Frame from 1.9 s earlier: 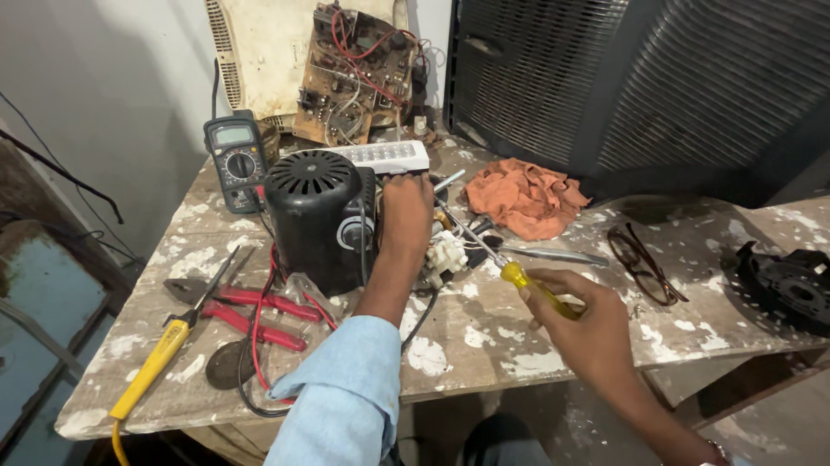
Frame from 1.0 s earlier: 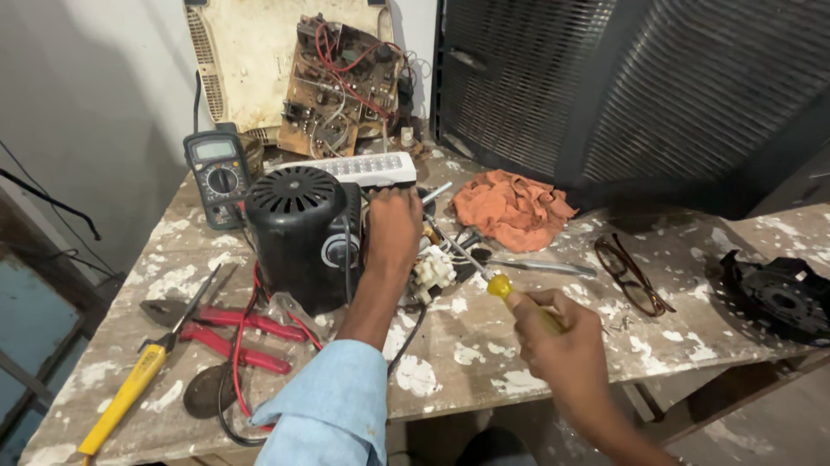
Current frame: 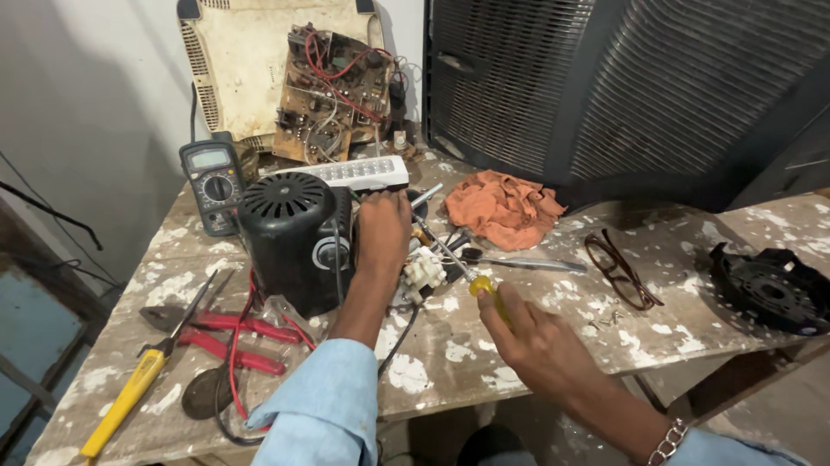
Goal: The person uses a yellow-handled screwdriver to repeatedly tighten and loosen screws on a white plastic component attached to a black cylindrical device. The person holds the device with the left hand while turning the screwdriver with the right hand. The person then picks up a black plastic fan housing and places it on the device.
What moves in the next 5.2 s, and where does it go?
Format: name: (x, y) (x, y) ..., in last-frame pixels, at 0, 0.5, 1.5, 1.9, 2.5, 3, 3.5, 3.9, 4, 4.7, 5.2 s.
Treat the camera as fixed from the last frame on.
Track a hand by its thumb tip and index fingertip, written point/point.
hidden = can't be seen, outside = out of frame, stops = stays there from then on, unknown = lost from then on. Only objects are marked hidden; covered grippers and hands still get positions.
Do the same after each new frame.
yellow-handled screwdriver: (481, 286) (492, 279) (484, 271) (479, 280) (481, 268) (469, 273) (476, 277) (475, 272) (476, 270) (474, 279) (484, 282)
left hand: (405, 192)/(401, 203) (403, 191)/(399, 205) (400, 193)/(395, 205) (397, 190)/(393, 203) (394, 189)/(388, 202) (391, 192)/(384, 207) (390, 191)/(384, 206) (388, 189)/(384, 204) (388, 188)/(384, 205) (392, 190)/(386, 206) (393, 193)/(389, 208)
right hand: (514, 327)/(490, 290) (514, 287)/(508, 289) (507, 307)/(493, 279) (497, 282)/(490, 285) (501, 300)/(496, 270) (497, 321)/(482, 293) (492, 284)/(490, 293) (492, 298)/(489, 278) (491, 298)/(492, 273) (506, 324)/(490, 294) (504, 290)/(501, 295)

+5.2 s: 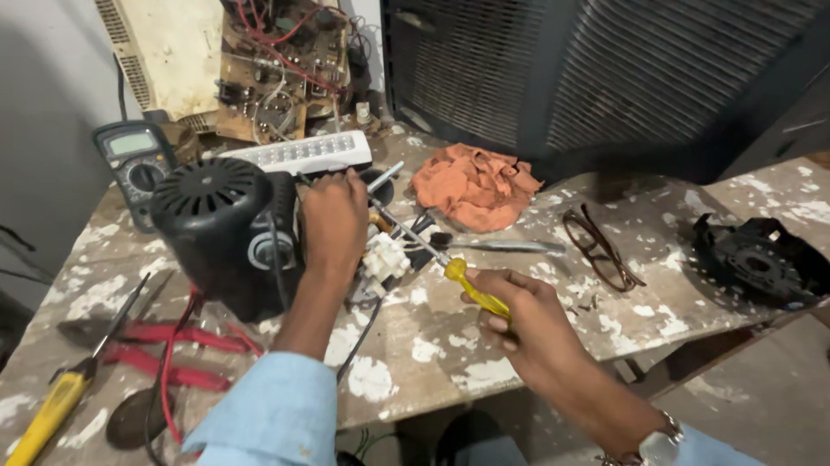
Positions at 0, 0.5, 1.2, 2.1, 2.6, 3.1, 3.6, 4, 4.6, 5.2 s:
yellow-handled screwdriver: (455, 269) (448, 265) (447, 261) (458, 253) (452, 250) (462, 249) (460, 249) (452, 255) (461, 250) (455, 247)
left hand: (354, 174)/(350, 191) (355, 168)/(354, 184) (365, 179)/(364, 175) (366, 172)/(361, 179) (362, 175)/(359, 181) stops
right hand: (477, 277)/(474, 282) (467, 299)/(474, 285) (492, 303)/(457, 275) (484, 288)/(494, 256) (499, 286)/(459, 249) (477, 257)/(470, 256) (477, 275)/(481, 246) (499, 292)/(463, 257) (476, 267)/(474, 263) (455, 265)/(469, 244)

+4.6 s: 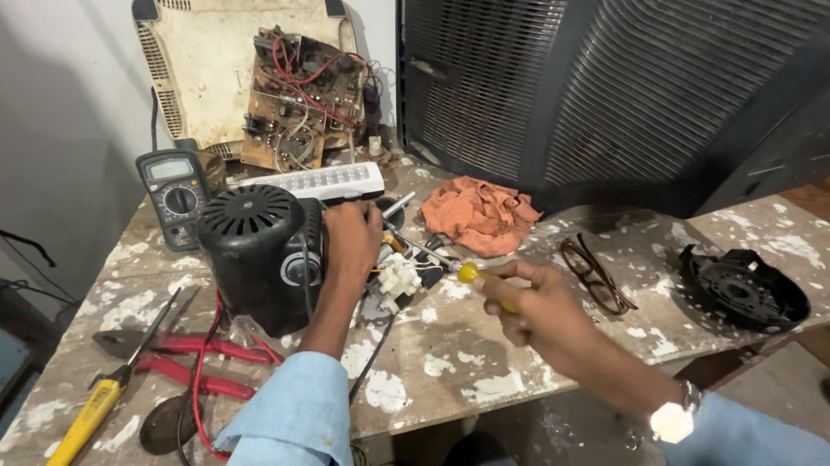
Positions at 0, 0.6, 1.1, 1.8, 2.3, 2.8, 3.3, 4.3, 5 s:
yellow-handled screwdriver: (468, 273) (464, 270) (456, 267) (467, 270) (465, 263) (461, 271) (466, 275) (459, 259) (464, 272)
right hand: (482, 289)/(480, 286) (463, 287)/(477, 268) (496, 305)/(460, 277) (477, 283)/(479, 278) (484, 293)/(484, 260) (506, 300)/(466, 271) (474, 289)/(478, 277) (491, 293)/(460, 265) (479, 277)/(474, 274)

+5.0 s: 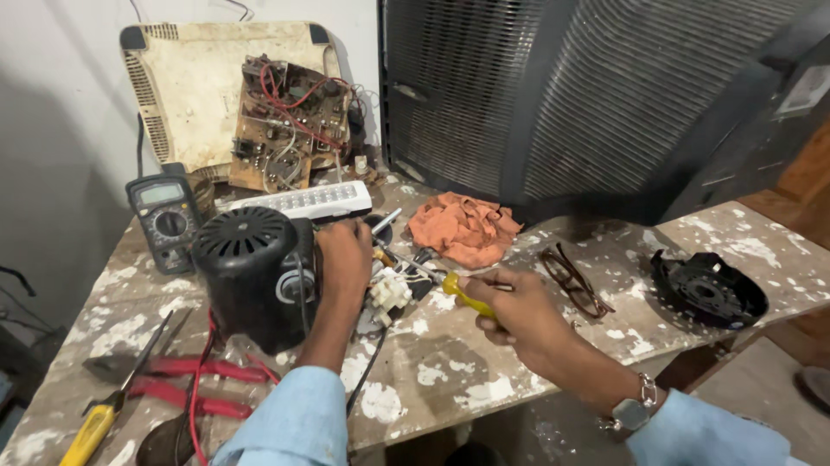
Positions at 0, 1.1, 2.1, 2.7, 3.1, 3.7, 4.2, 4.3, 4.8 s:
right hand: (466, 289)/(461, 285) (466, 298)/(465, 298) (475, 316)/(457, 302) (467, 286)/(464, 286) (464, 297)/(473, 271) (490, 310)/(456, 281) (460, 303)/(462, 285) (458, 305)/(458, 314) (464, 314)/(463, 279)

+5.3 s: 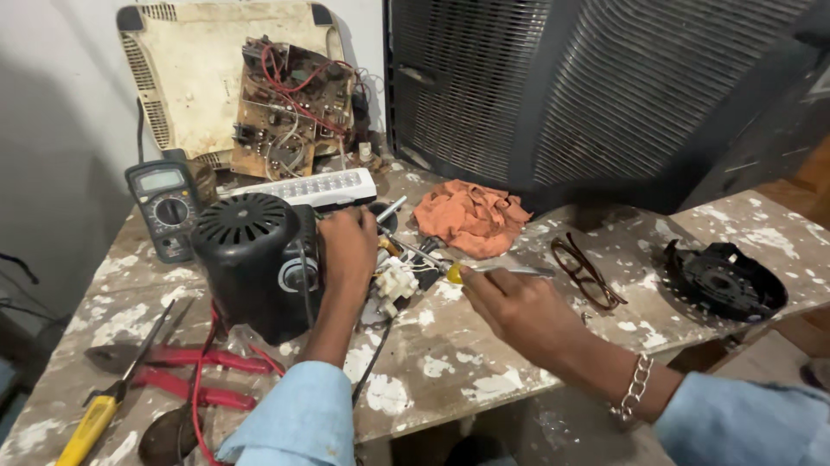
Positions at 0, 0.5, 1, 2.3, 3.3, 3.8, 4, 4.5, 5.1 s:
left hand: (367, 208)/(364, 218) (364, 203)/(361, 218) (365, 203)/(363, 218) (393, 230)/(397, 227) (368, 206)/(361, 213) (377, 210)/(373, 212) stops
right hand: (480, 308)/(463, 268) (471, 292)/(482, 274) (481, 324)/(457, 299) (477, 270)/(487, 272) (504, 311)/(463, 272) (466, 310)/(472, 284) (469, 293)/(469, 298) (468, 305)/(474, 286) (496, 308)/(467, 279)

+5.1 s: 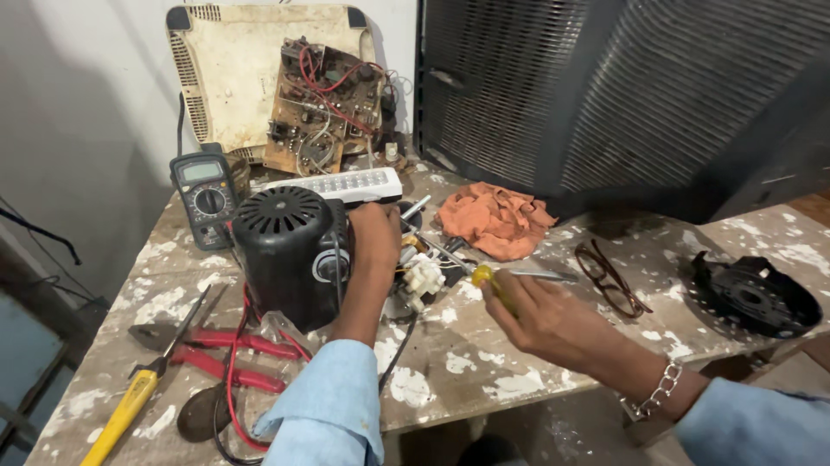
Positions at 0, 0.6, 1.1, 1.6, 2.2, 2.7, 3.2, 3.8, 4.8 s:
left hand: (399, 209)/(395, 209) (401, 210)/(396, 211) (401, 210)/(396, 209) (400, 209)/(390, 214) (416, 216)/(418, 215) (413, 229)/(420, 228) (416, 210)/(397, 217) (398, 200)/(392, 217) (413, 235)/(423, 230)
right hand: (517, 310)/(490, 280) (512, 277)/(508, 278) (501, 300)/(505, 276) (493, 301)/(498, 280) (520, 276)/(507, 286) (522, 292)/(514, 273) (547, 312)/(494, 266) (508, 319)/(486, 276) (509, 275)/(502, 286)

